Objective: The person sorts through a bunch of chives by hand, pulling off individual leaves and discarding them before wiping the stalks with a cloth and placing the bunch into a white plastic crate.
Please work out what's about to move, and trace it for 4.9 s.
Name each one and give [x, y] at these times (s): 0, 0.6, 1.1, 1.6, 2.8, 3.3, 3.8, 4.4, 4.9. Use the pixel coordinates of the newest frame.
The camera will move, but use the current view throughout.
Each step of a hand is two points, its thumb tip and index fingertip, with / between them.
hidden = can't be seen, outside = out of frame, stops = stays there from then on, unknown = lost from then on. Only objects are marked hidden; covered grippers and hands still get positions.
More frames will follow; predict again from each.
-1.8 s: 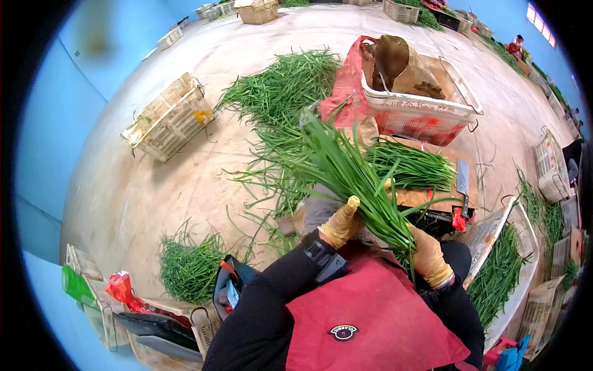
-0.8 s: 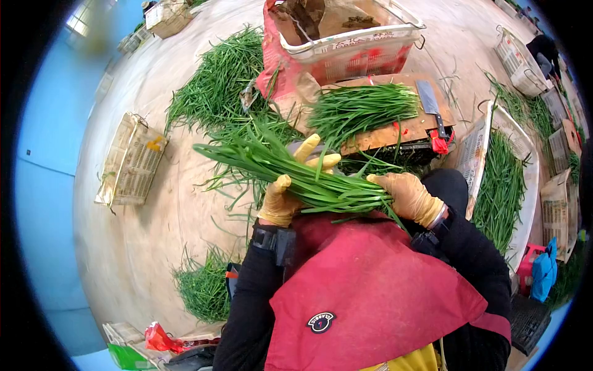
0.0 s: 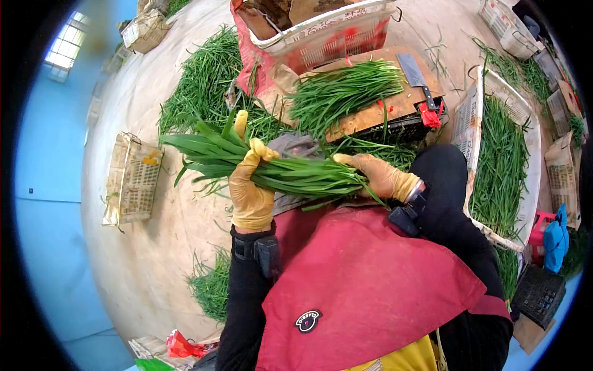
bunch of green chives: [269, 170] [272, 182] [269, 193] [271, 204] [270, 201] [268, 202] [274, 196] [271, 198] [270, 199]
left hand: [252, 154]/[249, 126] [228, 168]/[241, 171] [236, 186]/[246, 185] [221, 210]/[235, 209] [220, 215]/[232, 208] [218, 216]/[229, 210] [218, 210]/[230, 205] [217, 209]/[228, 205] [222, 208]/[234, 209]
right hand: [352, 192]/[336, 160] [377, 137]/[360, 143] [343, 182]/[345, 150] [370, 158]/[366, 156] [348, 172]/[348, 164] [384, 168]/[388, 168] [332, 159]/[322, 157] [324, 182]/[312, 173] [367, 150]/[363, 141]

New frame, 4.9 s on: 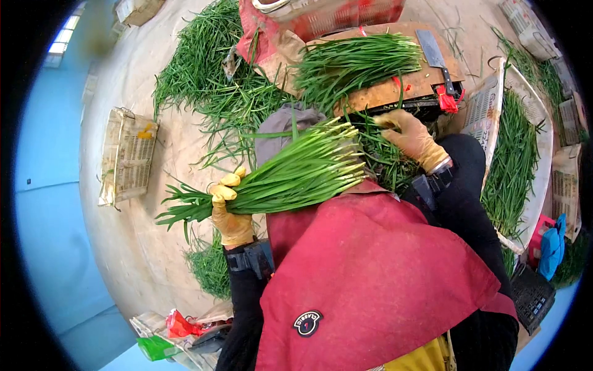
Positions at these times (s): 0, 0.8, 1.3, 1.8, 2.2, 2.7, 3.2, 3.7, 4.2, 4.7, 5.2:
bunch of green chives: [271, 187] [277, 195] [275, 198] [271, 197] [283, 200] [275, 187] [267, 182] [263, 177] [261, 178] [266, 182] [265, 184]
left hand: [216, 199]/[230, 199] [228, 223]/[242, 222] [224, 225]/[242, 227] [219, 219]/[230, 226] [243, 228]/[245, 236] [206, 204]/[221, 203] [207, 196]/[215, 185] [208, 195]/[218, 180] [208, 194]/[217, 181] [208, 199]/[221, 185] [208, 199]/[219, 188]
right hand: [383, 133]/[378, 122] [321, 150]/[328, 144] [356, 140]/[346, 115] [387, 148]/[387, 146] [321, 149]/[326, 146] [347, 160]/[335, 151] [367, 124]/[364, 125] [331, 157]/[332, 170] [334, 151]/[326, 162] [346, 143]/[343, 136] [363, 146]/[367, 146]

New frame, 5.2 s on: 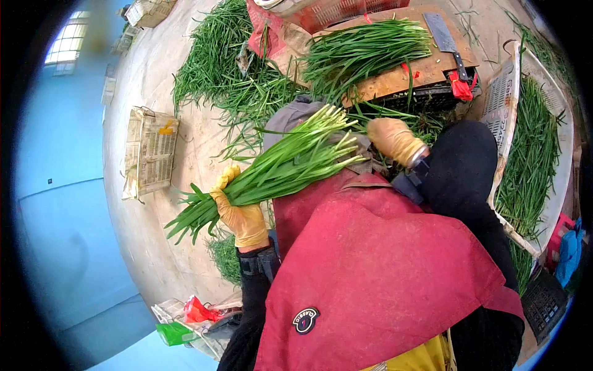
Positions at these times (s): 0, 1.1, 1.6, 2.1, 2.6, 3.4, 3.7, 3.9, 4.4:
bunch of green chives: [266, 176] [268, 175] [270, 172] [266, 176] [267, 174] [263, 177] [243, 187] [233, 195] [213, 220]
grey cloth: [292, 116] [292, 116] [292, 116] [292, 116] [292, 116] [292, 116] [292, 116] [310, 133] [309, 133]
left hand: [212, 191]/[223, 181] [212, 189]/[227, 181] [212, 191]/[225, 183] [212, 193]/[226, 184] [210, 193]/[222, 185] [208, 198]/[217, 188] [184, 211]/[193, 202] [176, 221]/[185, 211] [158, 244]/[168, 230]
right hand: [370, 137]/[375, 136] [323, 139]/[320, 135] [364, 139]/[355, 128] [335, 156]/[333, 146] [375, 130]/[372, 123] [378, 132]/[378, 139] [347, 143]/[348, 144] [355, 145]/[345, 134] [346, 108]/[337, 100]

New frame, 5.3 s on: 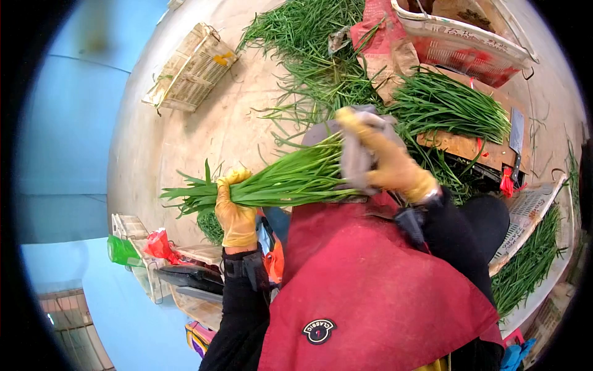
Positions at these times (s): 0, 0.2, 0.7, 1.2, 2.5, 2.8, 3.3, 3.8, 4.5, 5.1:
bunch of green chives: [267, 184] [263, 189] [264, 190] [255, 189] [271, 192] [272, 191] [248, 165] [371, 175] [342, 209] [345, 207]
grey cloth: [359, 148] [340, 129] [375, 154] [365, 143] [379, 162] [374, 150] [381, 165] [402, 174] [386, 160] [386, 160]
left hand: [217, 181]/[230, 175] [220, 184]/[233, 178] [211, 189]/[226, 183] [205, 185]/[220, 183] [223, 181]/[239, 180] [224, 182]/[242, 177] [201, 138]/[232, 133] [363, 224]/[360, 175] [319, 257]/[334, 250] [319, 255]/[332, 248]
right hand: [353, 173]/[344, 117] [334, 178]/[315, 143] [398, 153]/[390, 145] [380, 167]/[378, 163] [390, 155]/[382, 142] [367, 180]/[351, 158] [409, 179]/[404, 169] [425, 177]/[423, 161] [436, 180]/[431, 166] [400, 203]/[406, 183]

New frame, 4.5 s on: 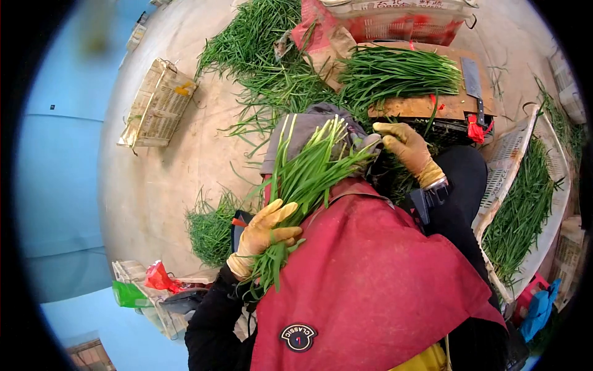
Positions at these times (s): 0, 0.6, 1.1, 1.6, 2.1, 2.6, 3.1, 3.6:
right hand: [386, 139]/[378, 128] [356, 171]/[358, 152] [363, 157]/[356, 145] [387, 131]/[385, 129] [364, 153]/[358, 141] [351, 156]/[350, 153] [348, 151]/[349, 147] [393, 150]/[396, 150]

